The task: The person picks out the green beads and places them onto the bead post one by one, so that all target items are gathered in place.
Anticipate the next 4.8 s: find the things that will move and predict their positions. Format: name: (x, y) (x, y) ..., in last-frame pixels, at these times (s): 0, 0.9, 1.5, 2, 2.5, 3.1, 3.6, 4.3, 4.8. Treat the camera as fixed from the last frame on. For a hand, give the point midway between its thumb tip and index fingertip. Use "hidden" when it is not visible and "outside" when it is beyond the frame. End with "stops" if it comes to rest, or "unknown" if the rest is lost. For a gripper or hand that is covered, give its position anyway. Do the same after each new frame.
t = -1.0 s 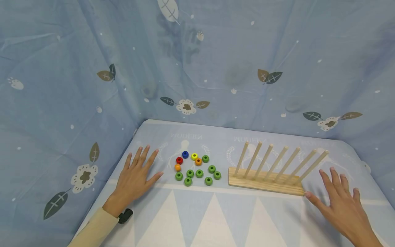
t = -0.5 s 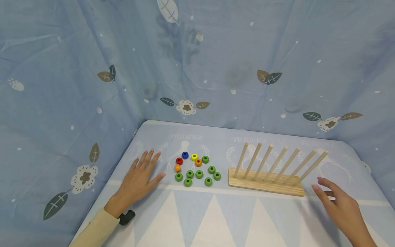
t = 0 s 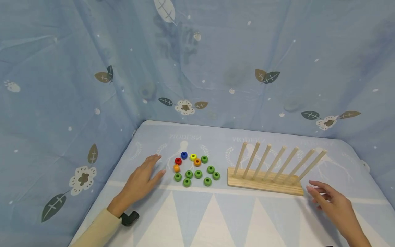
left hand: (160, 164) (166, 166) (167, 166) (172, 168) (176, 175) (177, 178) (178, 179) (177, 177) (178, 175)
right hand: (307, 185) (300, 184) stops

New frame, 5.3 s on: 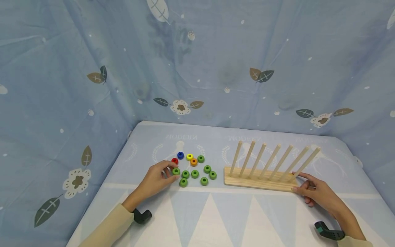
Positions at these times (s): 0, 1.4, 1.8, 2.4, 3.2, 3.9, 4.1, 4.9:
green bead: (176, 172) (179, 165) (182, 163) (186, 160) (191, 157) (195, 154) (198, 153) (204, 150)
left hand: (176, 174) (180, 166) (182, 165) (185, 162) (192, 158) (196, 156) (198, 154) (204, 151)

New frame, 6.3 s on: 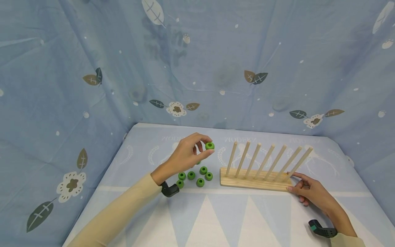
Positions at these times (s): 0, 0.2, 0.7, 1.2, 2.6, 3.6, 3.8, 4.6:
green bead: (210, 146) (212, 145) (217, 142) (222, 142) (236, 140) (226, 175) stops
left hand: (210, 148) (212, 147) (218, 144) (222, 143) (237, 142) (224, 148) (218, 150) (200, 159)

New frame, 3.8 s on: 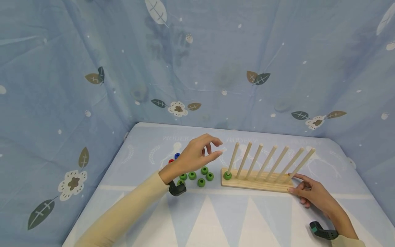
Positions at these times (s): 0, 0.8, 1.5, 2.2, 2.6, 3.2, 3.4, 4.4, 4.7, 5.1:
left hand: (220, 150) (201, 159) (192, 165) (185, 171) (183, 175) (181, 181) (181, 182) (181, 186) stops

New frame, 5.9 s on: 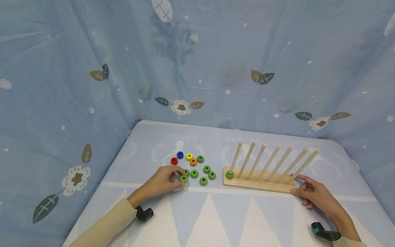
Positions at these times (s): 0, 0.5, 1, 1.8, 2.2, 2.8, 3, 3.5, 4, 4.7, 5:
green bead: (183, 179) (185, 178) (186, 175) (188, 172) (190, 171) (191, 168) (192, 167) (192, 165) (195, 163) (197, 160) (198, 160)
left hand: (183, 182) (185, 180) (186, 178) (188, 176) (190, 173) (191, 170) (191, 169) (192, 167) (195, 166) (197, 163) (197, 161)

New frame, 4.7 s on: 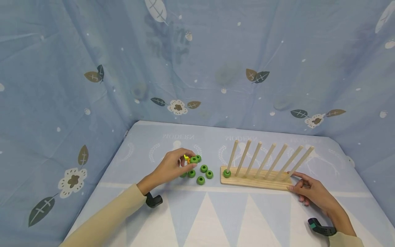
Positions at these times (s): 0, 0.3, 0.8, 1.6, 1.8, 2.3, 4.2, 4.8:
green bead: (194, 160) (195, 159) (196, 156) (200, 152) (202, 150) (205, 148) (222, 141) (227, 139)
left hand: (194, 162) (194, 161) (196, 158) (201, 154) (202, 153) (206, 150) (222, 143) (228, 141)

